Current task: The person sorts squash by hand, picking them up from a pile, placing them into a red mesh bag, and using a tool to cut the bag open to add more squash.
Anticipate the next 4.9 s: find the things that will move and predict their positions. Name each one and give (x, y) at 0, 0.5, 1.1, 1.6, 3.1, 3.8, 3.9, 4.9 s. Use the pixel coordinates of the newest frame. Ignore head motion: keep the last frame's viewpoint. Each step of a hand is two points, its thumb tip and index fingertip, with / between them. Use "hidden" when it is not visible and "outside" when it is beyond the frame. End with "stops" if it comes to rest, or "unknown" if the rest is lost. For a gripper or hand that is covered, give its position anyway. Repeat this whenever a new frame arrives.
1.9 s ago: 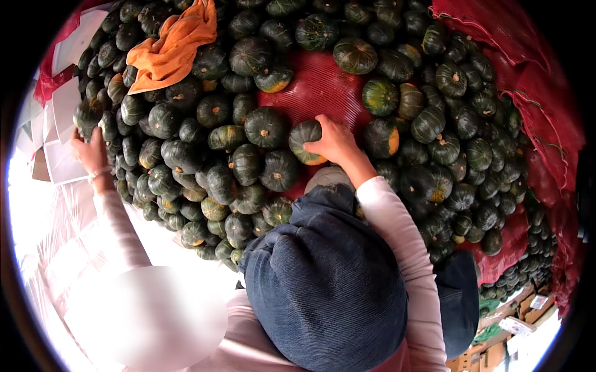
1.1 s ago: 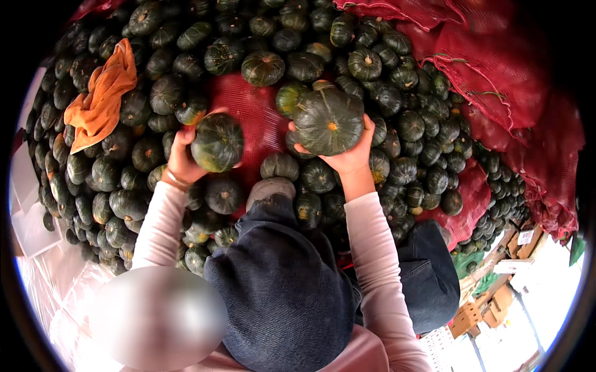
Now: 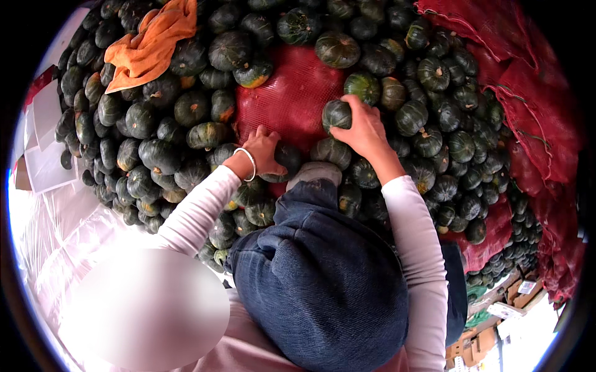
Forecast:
dark green squash: (282, 162) (71, 152) hidden hidden hidden hidden hidden hidden
dark green squash: (337, 115) (99, 142) hidden hidden hidden hidden hidden hidden
ribbed green squash: (331, 153) (328, 152) (325, 149) (320, 141) (384, 138) (384, 147) (384, 147) (428, 193)
green squash with a yellow patch: (223, 156) (223, 156) (212, 176) (268, 119) (285, 130) (352, 188) (353, 188) (442, 194)
left hand: (280, 169)/(279, 133) (66, 156)/(71, 148) (206, 149)/(233, 136) (233, 90)/(290, 83) (249, 105)/(285, 103) (360, 138)/(373, 145) (362, 139)/(375, 144) (385, 181)/(397, 151)
right hand: (336, 130)/(345, 98) (238, 133)/(227, 108) (333, 159)/(338, 139) (335, 162)/(337, 141) (412, 133)/(384, 112) (373, 154)/(396, 127) (374, 153)/(397, 127) (429, 186)/(413, 158)

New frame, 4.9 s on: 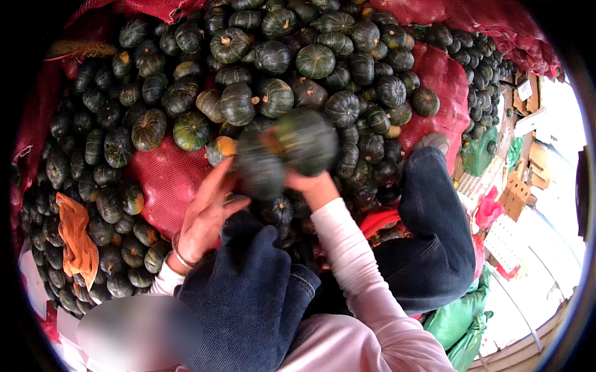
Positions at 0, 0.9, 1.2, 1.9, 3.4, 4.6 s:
green squash with a yellow patch: (259, 166) (232, 151) (150, 192) hidden hidden hidden
small dark squash: hidden (276, 156) (274, 155) (220, 85) hidden hidden
mottled green squash: hidden hidden (207, 268) (207, 268) (215, 262) (239, 264)
left hand: (224, 203)/(223, 161) (198, 133)/(244, 119) (155, 214)/(143, 184) (191, 256)/(184, 248) (218, 267)/(210, 270) (209, 331)/(199, 333)
right hand: (305, 133)/(271, 127) (300, 109)/(293, 99) (274, 141)/(272, 122) (249, 74)/(251, 65) (205, 151)/(196, 143) (250, 112)/(240, 103)

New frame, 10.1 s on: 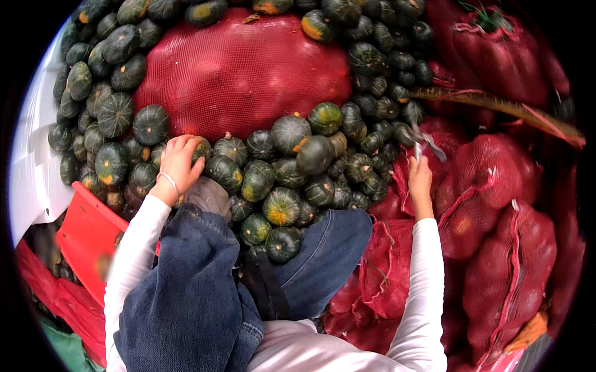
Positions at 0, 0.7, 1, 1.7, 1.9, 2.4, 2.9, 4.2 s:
metal scissors: (421, 144) (347, 81) (334, 85) (291, 69) (258, 66) (242, 56) (234, 75) (201, 69)
red mesh bag of squash: (244, 74) (244, 74) (244, 74) (244, 74) (244, 74) (244, 74) (211, 73) (218, 70)
left hand: (200, 158)/(199, 140) (209, 200)/(210, 183) (218, 201)/(221, 184) (218, 196)/(220, 181) (223, 195)/(226, 180) (255, 112)/(260, 90) (245, 128)/(245, 120) (189, 123)/(185, 121)
right hand: (411, 158)/(416, 160) (345, 88)/(358, 94) (336, 97)/(351, 104) (289, 80)/(308, 82) (256, 75)/(277, 76) (244, 62)/(262, 66) (238, 82)/(254, 84) (201, 80)/(211, 80)

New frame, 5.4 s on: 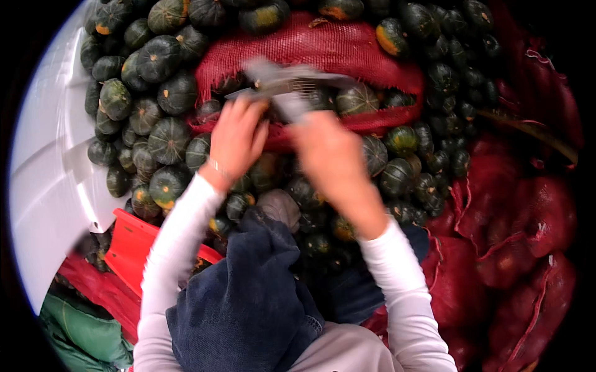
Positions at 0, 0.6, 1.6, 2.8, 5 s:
metal scissors: (279, 88) (434, 131) stops
red mesh bag of squash: (307, 84) (318, 78) (318, 78) (318, 78) (313, 84)
striped green squash: hidden (297, 125) (247, 207) (236, 178) hidden
olive green squash: (358, 100) (360, 96) (287, 224) (283, 188) hidden
gray-green squash: hidden hidden (324, 147) (344, 173) hidden
left hand: (262, 126)/(264, 99) (290, 121)/(306, 98) (215, 215)/(256, 186) (205, 186)/(239, 161) (306, 129)/(305, 106)
right hand: (298, 128)/(305, 128) (343, 107)/(365, 83) (305, 247)/(306, 205) (392, 168)/(346, 139) (348, 148)/(359, 138)

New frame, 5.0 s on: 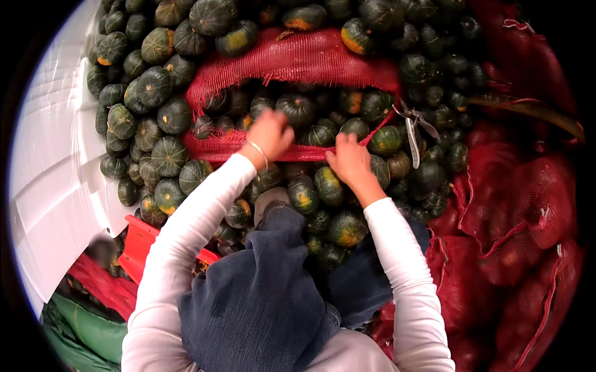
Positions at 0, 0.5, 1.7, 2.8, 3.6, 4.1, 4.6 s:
dark ribbed squash: (295, 110) (265, 124) (266, 184) (259, 174) (221, 166) (213, 192) (279, 168)
green and yellow squash: hidden hidden hidden hidden (265, 181) (260, 202) hidden
striped green squash: hidden hidden hidden (287, 100) (287, 100) (259, 112) (370, 201)
left hand: (287, 138)/(285, 118) (263, 130)/(261, 104) (247, 160)/(271, 155) (232, 154)/(258, 150) (221, 156)/(248, 148) (212, 177)/(227, 173) (250, 164)/(287, 133)
right hand: (329, 152)/(340, 142) (292, 130)/(293, 96) (315, 84)/(312, 70) (307, 132)/(326, 118) (305, 162)/(299, 151) (273, 102)/(267, 98) (392, 176)/(353, 152)

